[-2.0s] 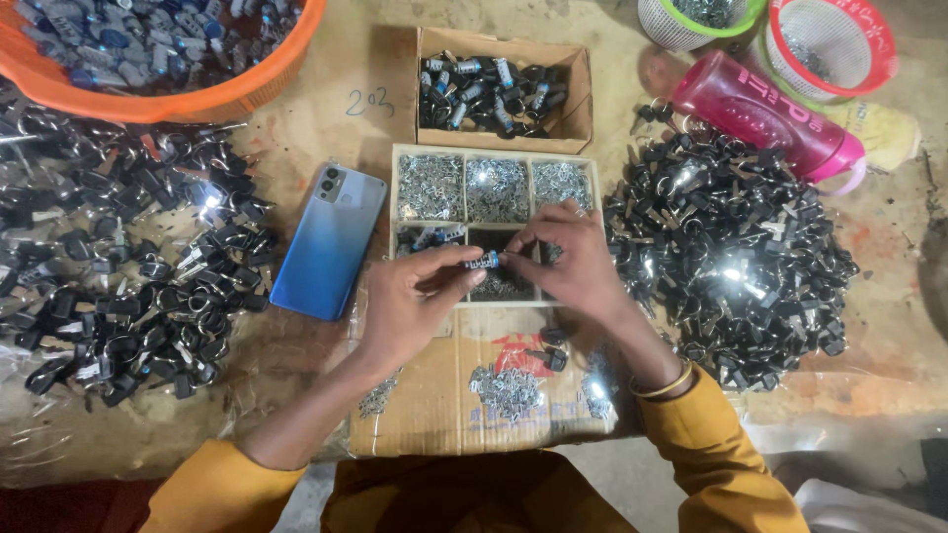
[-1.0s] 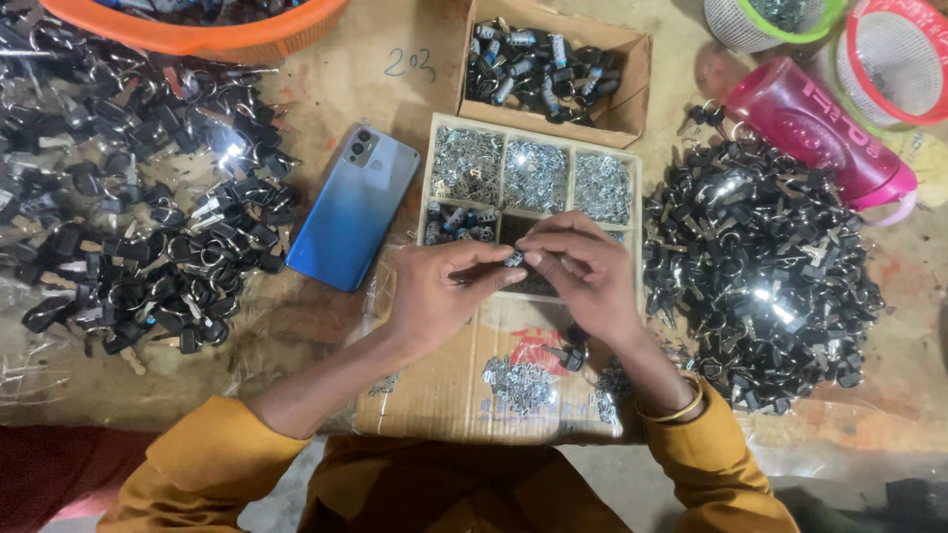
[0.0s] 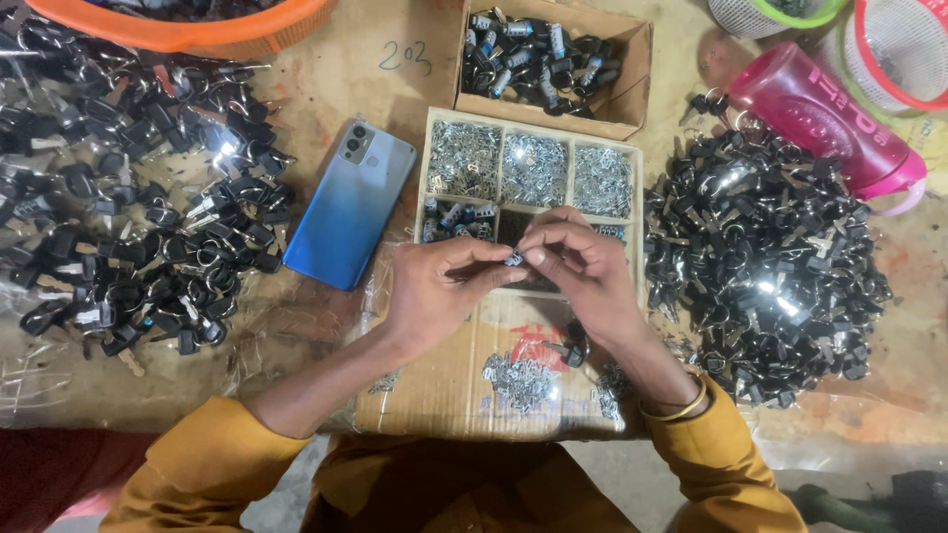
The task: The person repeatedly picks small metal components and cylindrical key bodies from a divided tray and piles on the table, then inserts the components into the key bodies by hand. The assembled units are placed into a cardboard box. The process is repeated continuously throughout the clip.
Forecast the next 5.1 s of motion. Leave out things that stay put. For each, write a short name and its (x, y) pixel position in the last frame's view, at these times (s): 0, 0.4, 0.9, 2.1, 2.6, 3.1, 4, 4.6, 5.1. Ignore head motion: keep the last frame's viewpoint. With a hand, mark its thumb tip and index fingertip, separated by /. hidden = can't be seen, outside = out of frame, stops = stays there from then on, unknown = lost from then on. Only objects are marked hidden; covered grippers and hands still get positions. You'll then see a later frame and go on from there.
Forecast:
left hand: (510, 270)/(508, 250) (510, 273)/(505, 252) (509, 277)/(502, 260) (508, 271)/(512, 248) (507, 270)/(507, 248) (507, 272)/(511, 255) (505, 282)/(509, 265) (511, 285)/(513, 271) (510, 287)/(512, 275)
right hand: (530, 258)/(522, 246) (527, 265)/(520, 250) (522, 272)/(512, 258) (542, 249)/(538, 240) (532, 254)/(529, 243) (532, 268)/(526, 252) (548, 274)/(543, 256) (541, 281)/(543, 267) (540, 287)/(537, 270)

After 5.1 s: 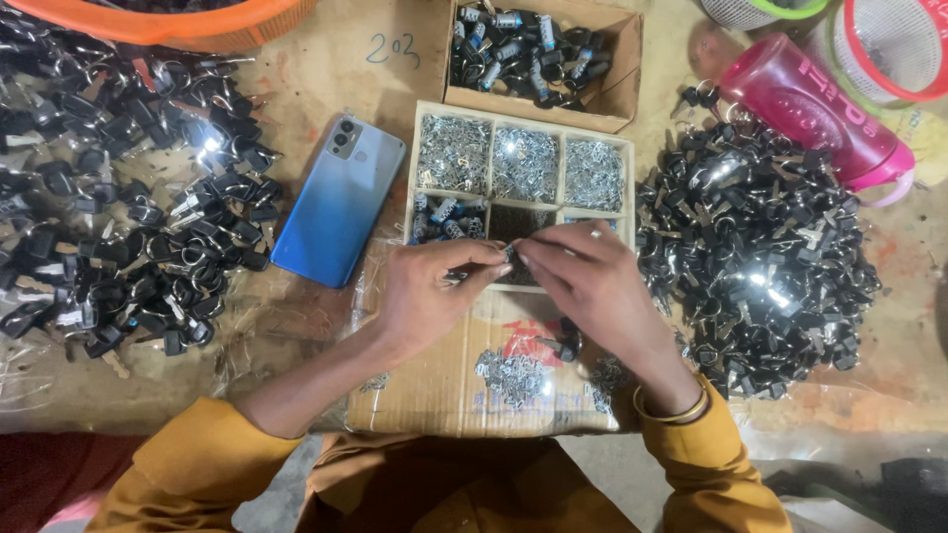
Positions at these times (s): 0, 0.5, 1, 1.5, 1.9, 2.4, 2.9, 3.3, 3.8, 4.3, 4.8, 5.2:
silver lock cylinder with blue end: (510, 253) (516, 257) (520, 321) (345, 426) (363, 463) (384, 477) (397, 469) (423, 471) (439, 465) (426, 469) (432, 469) (453, 472)
left hand: (499, 269)/(501, 257) (503, 276)/(502, 258) (500, 339)/(498, 323) (338, 449)/(317, 434) (358, 485)/(346, 458) (380, 495)/(367, 476) (394, 485)/(382, 467) (418, 489)/(409, 468) (429, 486)/(424, 463) (416, 487)/(410, 468) (423, 488)/(418, 467) (444, 486)/(439, 467)
right hand: (530, 268)/(526, 250) (563, 264)/(564, 247) (586, 409)/(586, 388) (422, 462)/(421, 410) (415, 466)/(412, 427) (425, 440)/(434, 430) (453, 471)/(453, 435) (459, 494)/(462, 487) (466, 481)/(458, 467) (448, 484)/(432, 462) (457, 494)/(460, 487) (475, 486)/(485, 476)

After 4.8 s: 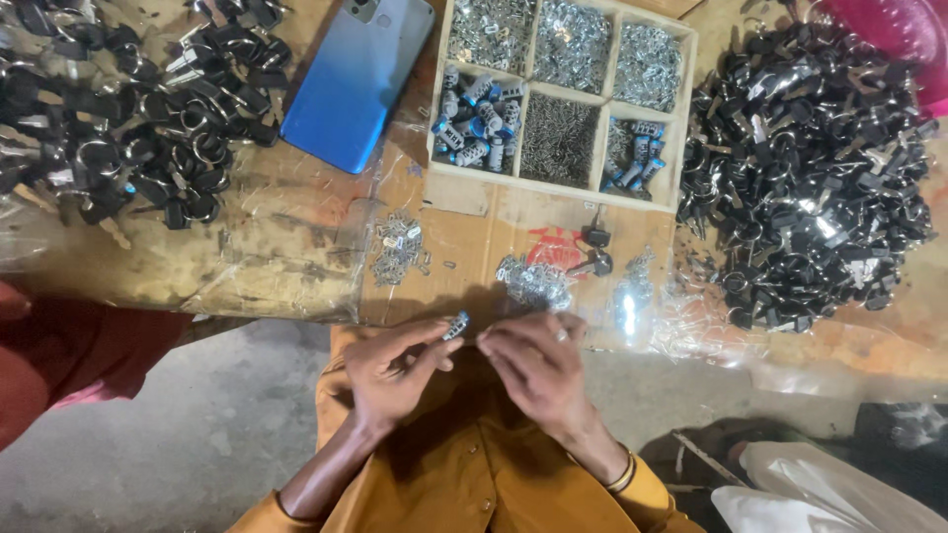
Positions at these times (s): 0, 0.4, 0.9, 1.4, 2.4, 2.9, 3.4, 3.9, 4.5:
silver lock cylinder with blue end: (456, 326) (478, 329) (493, 334) (500, 339) (506, 335) (508, 334) (511, 336) (504, 336) (504, 332)
left hand: (446, 344)/(442, 322) (467, 345)/(463, 325) (481, 350)/(477, 331) (489, 354)/(484, 335) (497, 350)/(492, 333) (496, 353)/(493, 330) (499, 352)/(498, 336) (494, 352)/(491, 332) (495, 352)/(489, 328)
right hand: (481, 350)/(486, 340) (501, 342)/(514, 330) (508, 348)/(524, 334) (609, 324)/(621, 308) (592, 355)/(596, 350) (550, 347)/(552, 338) (525, 360)/(532, 350) (582, 358)/(589, 344) (536, 343)/(544, 326)

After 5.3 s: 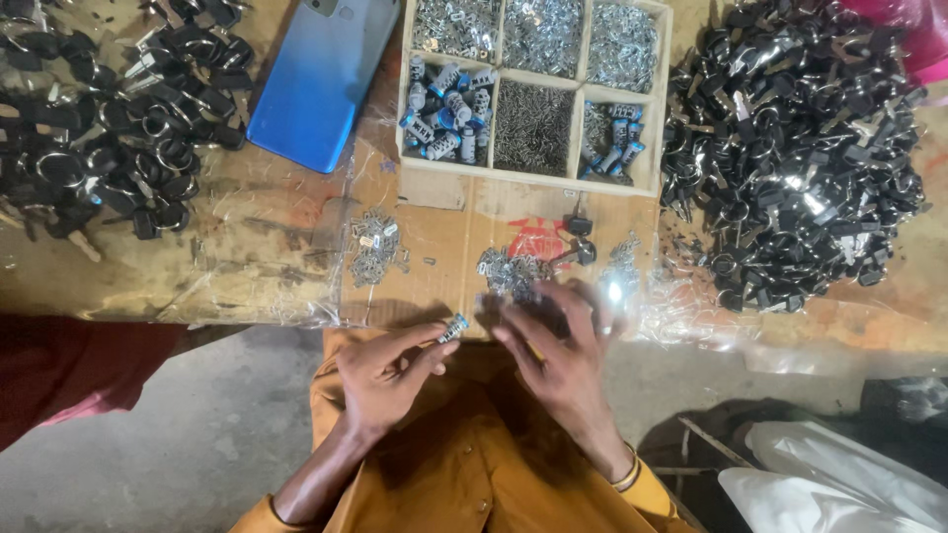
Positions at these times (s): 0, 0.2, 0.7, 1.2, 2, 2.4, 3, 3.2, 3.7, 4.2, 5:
silver lock cylinder with blue end: (452, 329) (451, 324) (463, 328) (467, 328) (470, 329) (471, 328) (473, 330) (465, 331) (459, 325) (458, 325) (464, 351)
left hand: (446, 347)/(439, 327) (443, 346)/(434, 321) (454, 351)/(449, 325) (456, 348)/(449, 323) (454, 349)/(456, 334) (458, 349)/(454, 332) (457, 350)/(457, 340) (454, 348)/(450, 330) (450, 343)/(443, 320) (447, 344)/(440, 322) (473, 354)/(481, 330)
right hand: (500, 340)/(511, 317) (492, 349)/(517, 308) (496, 350)/(501, 338) (479, 341)/(500, 319) (481, 354)/(494, 339) (488, 345)/(504, 327) (486, 354)/(491, 341) (494, 332)/(501, 316) (497, 342)/(506, 330) (471, 339)/(498, 312) (589, 255)/(618, 222)

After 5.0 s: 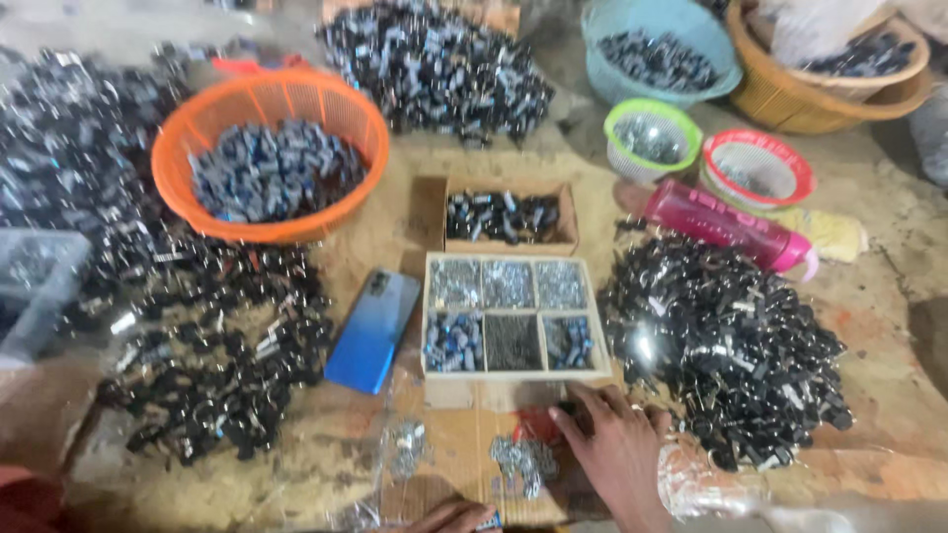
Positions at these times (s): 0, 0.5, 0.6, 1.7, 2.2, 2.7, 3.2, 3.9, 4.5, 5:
pair of black-headed keys: (566, 409) (565, 473) (564, 486) hidden hidden hidden hidden hidden hidden hidden
silver lock cylinder with blue end: hidden hidden hidden hidden hidden hidden (492, 324) (483, 314) (482, 289) (480, 297)
pair of black-headed keys: hidden hidden hidden hidden hidden (643, 371) (587, 378) (559, 352) (536, 331) (536, 331)
left hand: (494, 523)/(498, 499) (511, 497)/(509, 469) (512, 499)/(508, 470) (480, 503)/(476, 474) (517, 357)/(521, 344) (545, 335)/(550, 335) (497, 334)/(499, 312) (477, 325)/(479, 308) (480, 301)/(477, 285) (480, 305)/(476, 289)
right hand: (562, 417)/(574, 391) (604, 472)/(603, 463) (575, 489)/(560, 477) (584, 306)/(579, 298) (630, 385)/(638, 364) (629, 359)/(634, 355) (583, 385)/(585, 373) (505, 335)/(503, 320) (501, 282)/(502, 278) (495, 297)/(489, 286)

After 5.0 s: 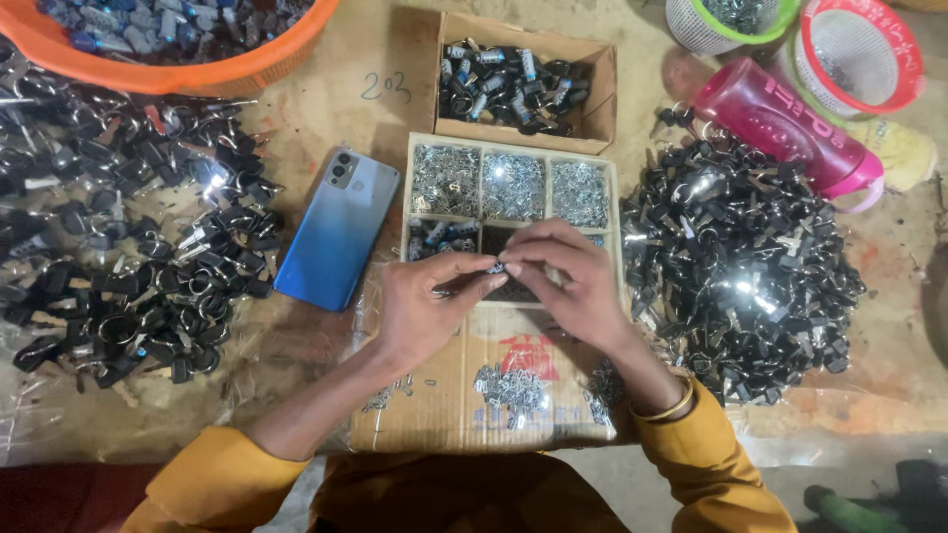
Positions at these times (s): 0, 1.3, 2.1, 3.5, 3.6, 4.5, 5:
right hand: (516, 269)/(510, 254) (524, 273)/(522, 256) (514, 276)/(512, 262) (527, 273)/(523, 260) (528, 263)/(531, 255) (519, 273)/(511, 260) (525, 274)/(516, 259)

